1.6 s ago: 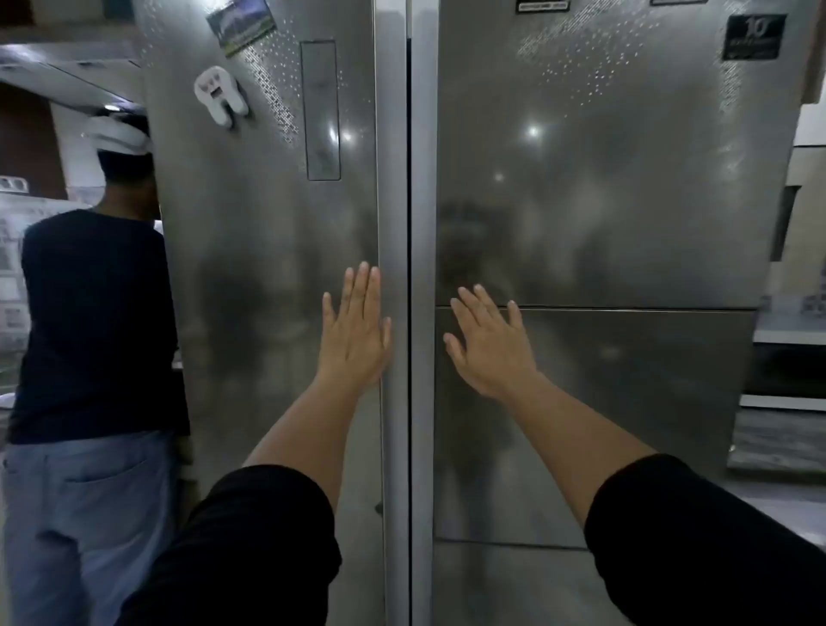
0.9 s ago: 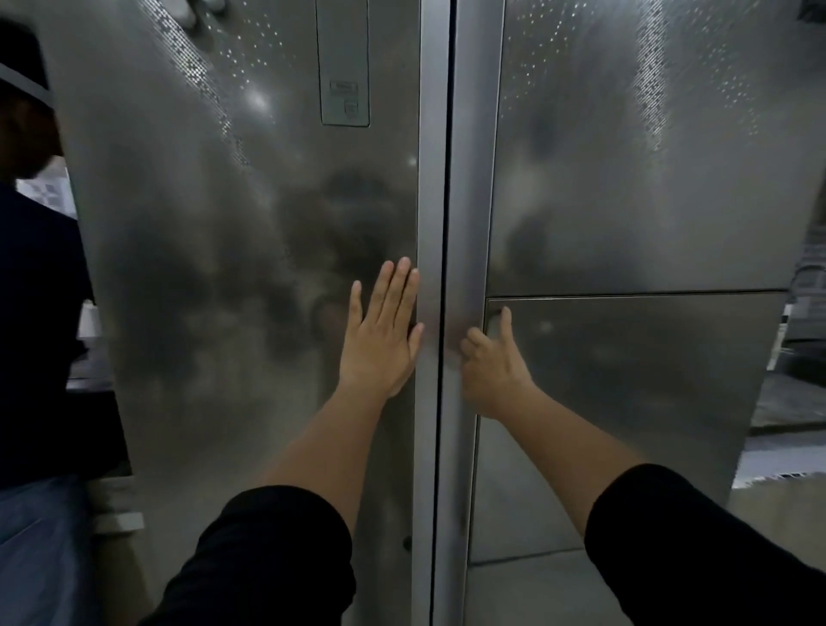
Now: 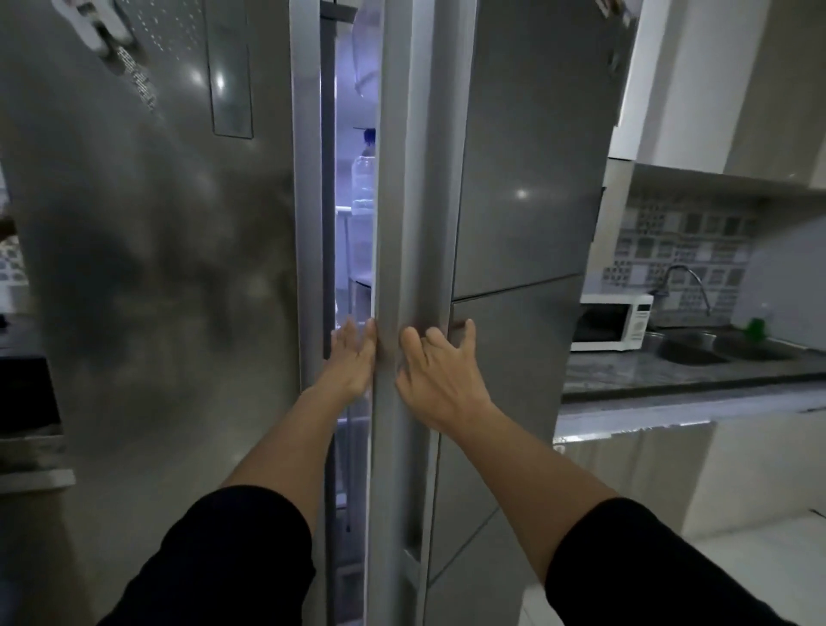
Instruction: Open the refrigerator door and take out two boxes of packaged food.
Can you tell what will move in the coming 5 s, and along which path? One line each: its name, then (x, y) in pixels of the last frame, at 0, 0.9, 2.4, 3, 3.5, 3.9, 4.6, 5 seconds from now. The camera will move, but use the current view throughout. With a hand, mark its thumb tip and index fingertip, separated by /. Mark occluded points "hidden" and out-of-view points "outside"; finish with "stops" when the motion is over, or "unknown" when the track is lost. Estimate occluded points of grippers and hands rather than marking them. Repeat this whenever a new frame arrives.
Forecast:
steel refrigerator door: (497, 297) (613, 361) (635, 349) stops
left hand: (376, 327)/(356, 319) (534, 382)/(520, 379) (737, 419)/(726, 383) (458, 350)/(433, 330) (391, 301)/(376, 294) (391, 294)/(376, 296) (387, 286)/(378, 302) (393, 285)/(396, 302)
right hand: (409, 364)/(417, 342) (721, 428)/(820, 385) outside (526, 345)/(530, 330) (430, 302)/(437, 306) (424, 291)/(431, 300) (420, 281)/(428, 297) (408, 286)/(416, 303)

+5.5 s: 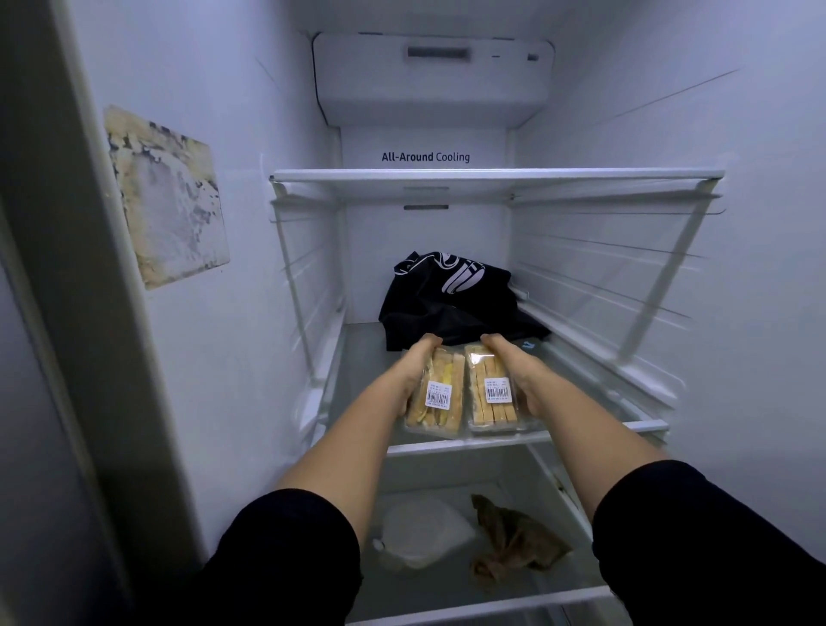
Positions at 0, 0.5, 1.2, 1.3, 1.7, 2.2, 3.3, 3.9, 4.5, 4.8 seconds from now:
sandwich in clear plastic box: (438, 391) (420, 396) outside outside hidden hidden hidden hidden hidden hidden
sandwich in clear plastic box: (492, 387) (507, 396) outside outside hidden hidden hidden hidden hidden hidden
left hand: (439, 341)/(448, 372) (414, 332)/(427, 376) (359, 505)/outside (358, 539)/outside unknown
right hand: (473, 337)/(479, 369) (487, 338)/(491, 368) (585, 508)/(573, 586) (618, 527)/(586, 588) unknown

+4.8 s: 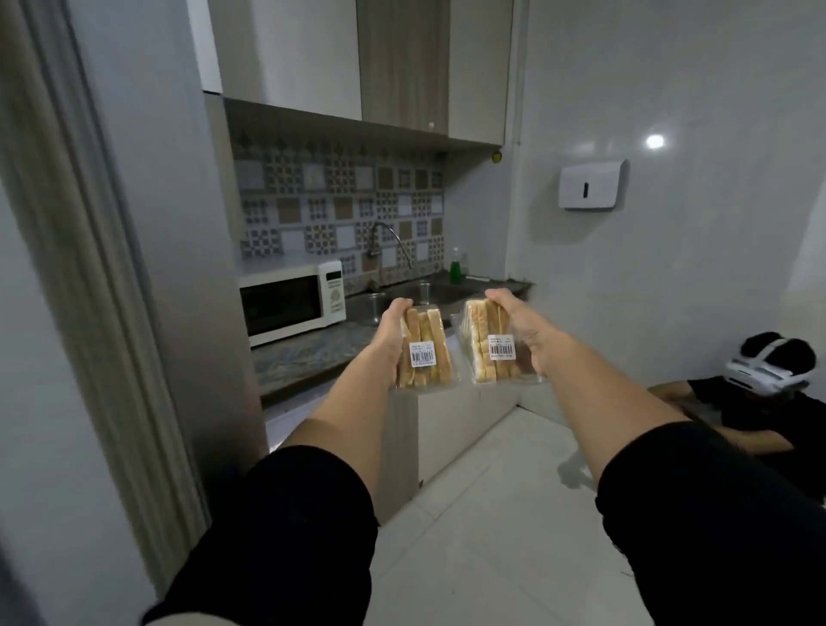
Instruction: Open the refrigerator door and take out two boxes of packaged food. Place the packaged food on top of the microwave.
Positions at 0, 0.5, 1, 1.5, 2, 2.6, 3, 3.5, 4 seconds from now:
sandwich in clear plastic box: (423, 348) (398, 285) (335, 273) (295, 258) (267, 256) stops
sandwich in clear plastic box: (494, 342) (442, 287) (373, 274) (328, 255) (300, 249) (286, 254) stops
left hand: (416, 304)/(432, 333) (380, 261)/(394, 279) (319, 257)/(328, 275) (283, 242)/(287, 259) (258, 239)/(246, 261) (250, 241)/(248, 259) (245, 241)/(247, 259) (242, 238)/(236, 256) (230, 263)/(218, 285)
right hand: (482, 294)/(484, 325) (428, 259)/(427, 281) (363, 255)/(364, 269) (318, 238)/(319, 253) (289, 235)/(290, 248) (279, 235)/(279, 252) (280, 239)/(284, 251) (281, 229)/(284, 236) (273, 248)/(273, 260)

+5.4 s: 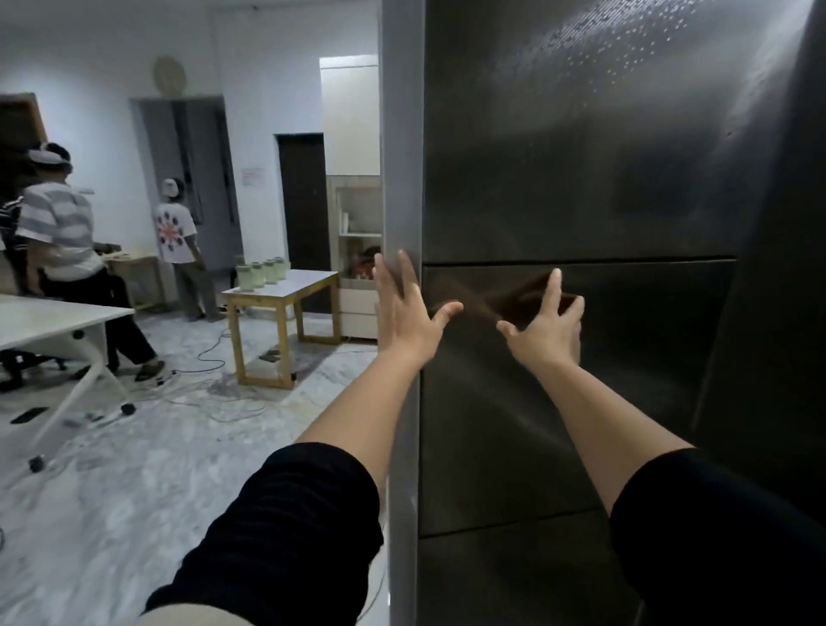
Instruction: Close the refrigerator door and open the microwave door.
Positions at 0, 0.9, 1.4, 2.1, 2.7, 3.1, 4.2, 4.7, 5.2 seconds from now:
steel refrigerator door: (561, 278) (545, 258) (553, 259) (584, 253) (626, 257) (650, 262) (647, 275) stops
left hand: (454, 298)/(394, 245) (437, 273)/(422, 266) (461, 284)/(444, 272) (504, 274)/(498, 266) (547, 269)/(544, 265) (572, 270)/(574, 266) (587, 276)/(589, 249) (625, 299)/(642, 258) (780, 389)/outside
right hand: (502, 320)/(559, 268) (493, 298)/(515, 247) (502, 300)/(516, 250) (528, 288)/(540, 248) (558, 282)/(568, 248) (577, 283)/(591, 252) (580, 287)/(604, 259) (631, 326)/(677, 296) (808, 457)/outside

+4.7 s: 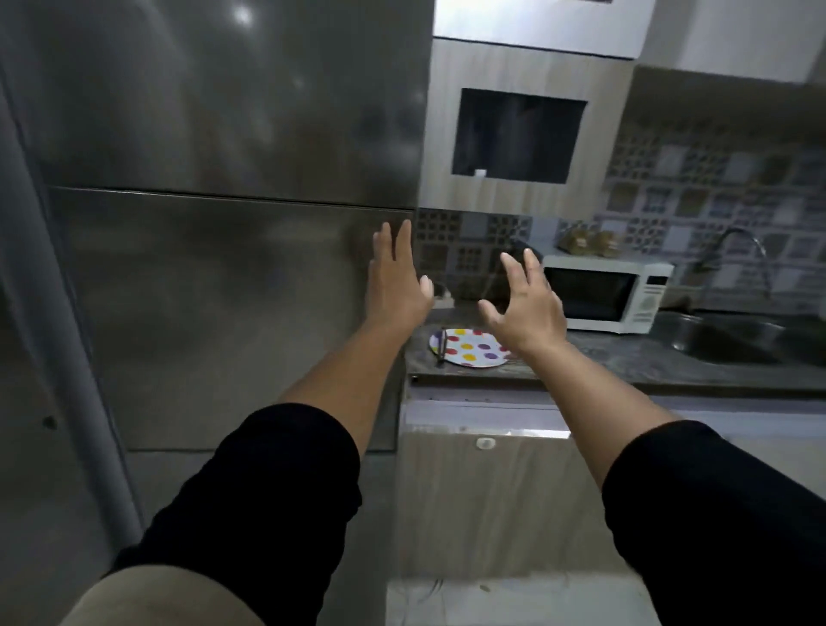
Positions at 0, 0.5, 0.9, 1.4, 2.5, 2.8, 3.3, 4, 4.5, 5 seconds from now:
white microwave door with dark window: (587, 293) (587, 293) (587, 293) (587, 293) (587, 293) (587, 293) (588, 294) (601, 306) (573, 315) (560, 315)
left hand: (422, 274)/(400, 219) (558, 290)/(542, 247) (574, 267)/(561, 238) (591, 270)/(581, 250) (586, 259)/(572, 254) (585, 256)/(570, 256) (585, 256)/(570, 257) (595, 266)/(575, 259) (580, 277)/(568, 286) (571, 276)/(561, 283)
right hand: (482, 296)/(507, 251) (624, 311)/(646, 283) (629, 279)/(647, 259) (627, 276)/(637, 264) (630, 288)/(624, 287) (626, 294)/(623, 295) (629, 293)/(627, 296) (639, 269)/(636, 282) (601, 281)/(594, 290) (587, 282)/(580, 293)

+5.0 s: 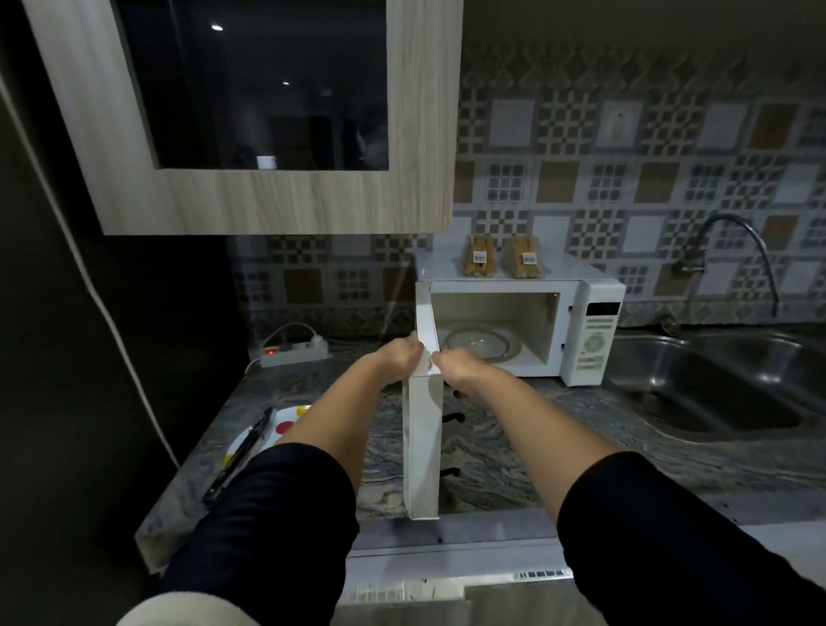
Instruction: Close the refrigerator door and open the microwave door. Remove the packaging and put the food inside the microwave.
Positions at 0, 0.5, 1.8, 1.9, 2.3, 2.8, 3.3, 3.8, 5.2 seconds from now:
sandwich in clear plastic box: (479, 256) (479, 256) (498, 249) (500, 250) (517, 277) (517, 398) (522, 407) (543, 410) (543, 410)
sandwich in clear plastic box: (524, 257) (524, 257) (520, 254) (523, 254) (542, 288) (543, 401) (544, 428) (550, 432) (549, 424)
white microwave door with dark window: (421, 400) (411, 372) stops
left hand: (419, 338)/(415, 345) (439, 299)/(419, 293) (504, 267)/(460, 253) (507, 268)/(465, 258) (524, 299)/(480, 294) (521, 425)/(475, 419) (511, 433)/(465, 408) (564, 467)/(531, 426) (535, 369)/(531, 362)
right hand: (437, 355)/(434, 370) (452, 306)/(466, 317) (507, 263)/(535, 234) (507, 265)/(537, 234) (523, 299)/(554, 264) (528, 408)/(555, 372) (528, 438)/(554, 392) (567, 468)/(567, 464) (556, 401)/(560, 391)

